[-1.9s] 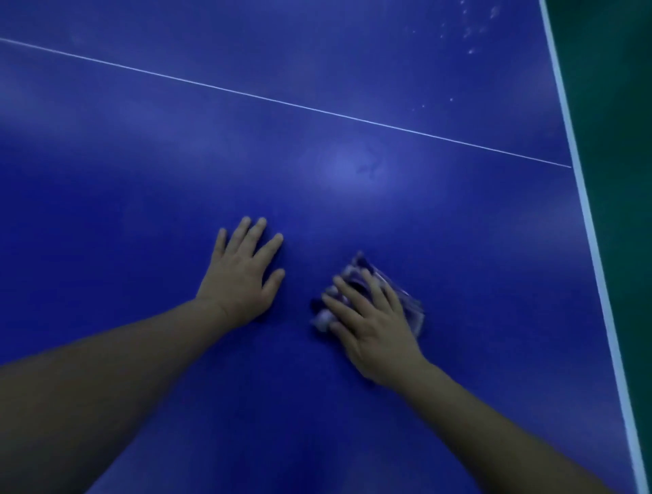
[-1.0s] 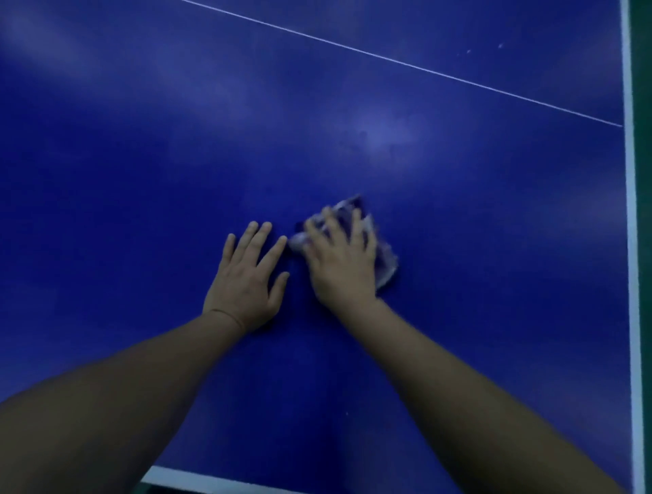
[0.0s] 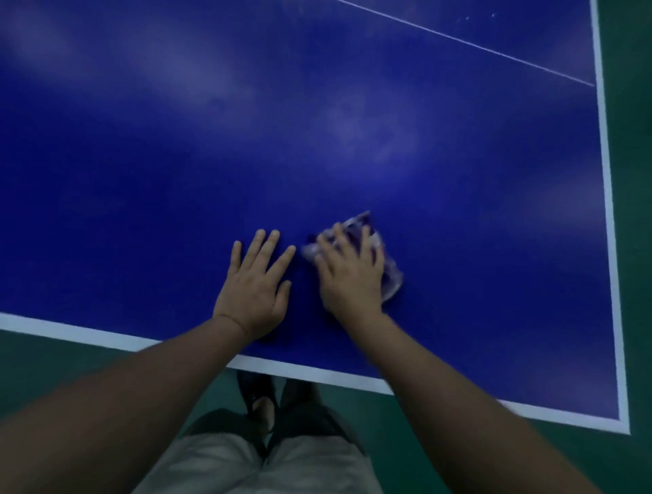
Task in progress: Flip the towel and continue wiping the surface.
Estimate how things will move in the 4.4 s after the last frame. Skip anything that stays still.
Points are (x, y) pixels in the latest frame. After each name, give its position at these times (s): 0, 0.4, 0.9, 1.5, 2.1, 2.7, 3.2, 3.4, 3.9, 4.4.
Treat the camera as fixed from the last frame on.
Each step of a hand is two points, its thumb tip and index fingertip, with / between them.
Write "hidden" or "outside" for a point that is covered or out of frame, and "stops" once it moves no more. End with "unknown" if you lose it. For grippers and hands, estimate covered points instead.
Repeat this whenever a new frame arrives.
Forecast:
purple towel: (354, 261) (386, 304) (435, 343) (467, 284) (450, 243) (438, 192) (448, 157) (465, 183) (477, 163) (498, 124)
left hand: (288, 280)/(288, 245) (281, 312)/(279, 273) (314, 325)/(314, 285) (373, 285)/(368, 252) (382, 258)/(375, 228) (386, 222)/(379, 196) (400, 170)/(389, 146) (406, 147)/(396, 125) (409, 115)/(403, 98) (413, 112)/(407, 93)
right hand: (321, 256)/(323, 236) (348, 293)/(355, 269) (404, 316)/(411, 297) (436, 264)/(443, 245) (425, 232)/(421, 212) (413, 181)/(413, 165) (426, 140)/(427, 128) (439, 179)/(432, 168) (453, 152)/(448, 143) (481, 101)/(481, 99)

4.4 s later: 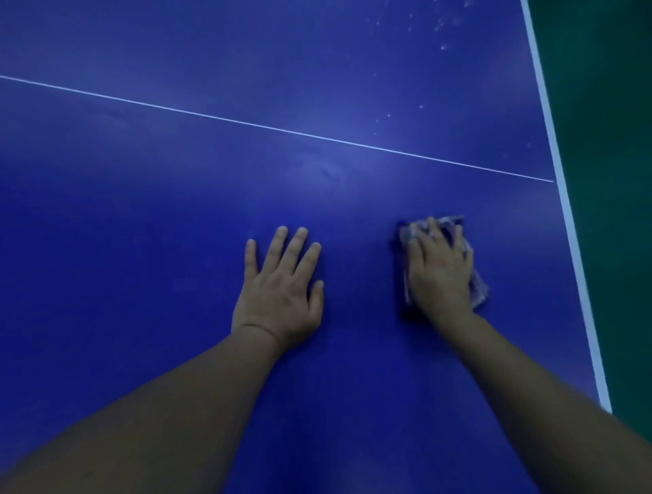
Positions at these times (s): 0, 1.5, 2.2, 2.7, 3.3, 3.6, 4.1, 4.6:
purple towel: (441, 265) (493, 263) (489, 207) (483, 261) (465, 361) (498, 364) (503, 413) (496, 467)
left hand: (318, 279)/(312, 240) (334, 287)/(319, 249) (428, 300)/(409, 262) (418, 298)/(403, 262) (406, 316)/(400, 279) (398, 475)/(362, 420) (389, 475)/(363, 419) (390, 481)/(366, 420)
right hand: (414, 238)/(417, 225) (470, 239)/(469, 223) (465, 183)/(460, 171) (452, 244)/(449, 222) (429, 375)/(412, 343) (460, 357)/(448, 325) (461, 412)/(446, 370) (455, 482)/(435, 432)

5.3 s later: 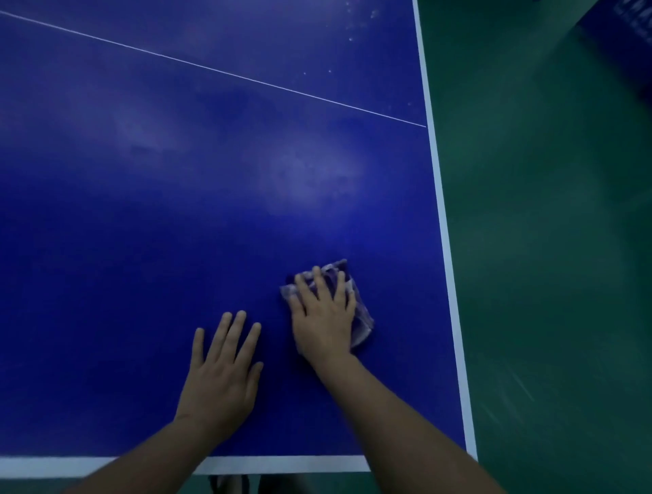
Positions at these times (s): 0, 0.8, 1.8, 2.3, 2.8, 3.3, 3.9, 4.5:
purple towel: (328, 306) (388, 420) (449, 352) (424, 290) (414, 291) (404, 263) (422, 211) (399, 159)
left hand: (261, 358)/(250, 335) (257, 363)/(256, 326) (336, 340)/(314, 310) (340, 334)/(314, 310) (311, 299)/(294, 274) (324, 203)/(312, 183) (343, 176)/(329, 156) (342, 176)/(329, 158)
right hand: (292, 295)/(297, 274) (355, 405)/(357, 377) (419, 343)/(414, 327) (397, 287)/(389, 270) (384, 286)/(381, 272) (373, 259)/(373, 247) (399, 189)/(407, 182) (376, 142)/(380, 136)

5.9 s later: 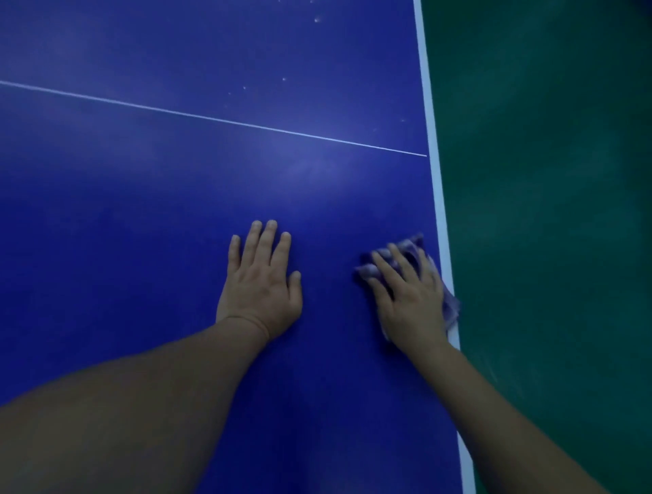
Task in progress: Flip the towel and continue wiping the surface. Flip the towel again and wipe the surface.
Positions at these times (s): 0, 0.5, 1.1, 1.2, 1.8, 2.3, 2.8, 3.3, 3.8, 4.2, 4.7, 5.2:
purple towel: (409, 288) outside outside outside outside outside outside outside outside outside outside outside
left hand: (294, 272)/(282, 232) (301, 301)/(289, 256) outside outside outside (651, 174)/(644, 162) outside outside outside outside outside outside
right hand: (374, 279)/(376, 257) (407, 493)/(402, 451) outside outside outside outside outside outside outside outside outside outside

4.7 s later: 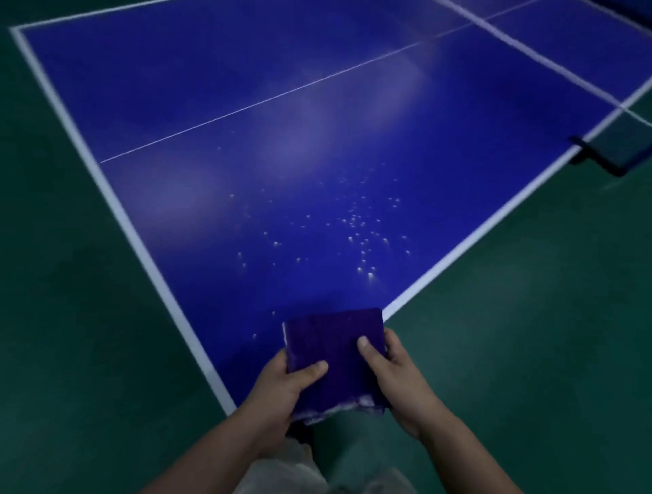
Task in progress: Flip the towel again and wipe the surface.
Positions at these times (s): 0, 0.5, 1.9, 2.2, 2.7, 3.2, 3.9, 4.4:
purple towel: (336, 364) (318, 357) (250, 373) (266, 342) (247, 321) (238, 295) (259, 277) (245, 255)
left hand: (331, 365)/(322, 345) (304, 366)/(294, 356) (217, 395)/(202, 375) (222, 397)/(202, 378) (214, 378)/(205, 369) (205, 364)/(197, 358) (201, 344)/(180, 336) (178, 302)/(157, 298)
right hand: (357, 342)/(356, 330) (318, 339)/(309, 339) (218, 381)/(221, 350) (238, 342)/(239, 313) (217, 321)/(219, 296) (210, 301)/(206, 280) (237, 289)/(224, 274) (218, 262)/(207, 248)

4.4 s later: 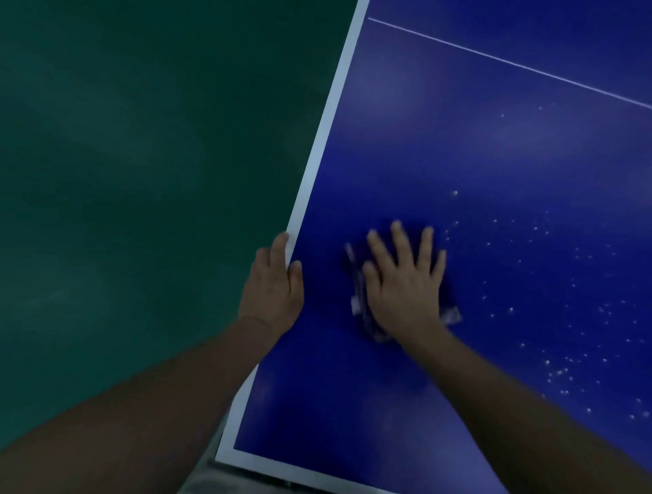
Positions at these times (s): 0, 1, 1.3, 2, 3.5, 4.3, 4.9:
purple towel: (401, 285) (393, 196) (376, 194) (399, 117) (379, 62) (440, 96) (451, 81)
left hand: (295, 261)/(283, 233) (314, 174)/(308, 146) (317, 166)/(309, 139) (325, 125)/(319, 111) (343, 97)/(326, 90) (347, 92)/(326, 88) (353, 90)/(327, 86)
right hand: (368, 263)/(373, 231) (371, 166)/(383, 143) (350, 178)/(354, 153) (378, 84)/(392, 68) (356, 28)/(361, 17) (426, 61)/(433, 56) (439, 45)/(445, 39)

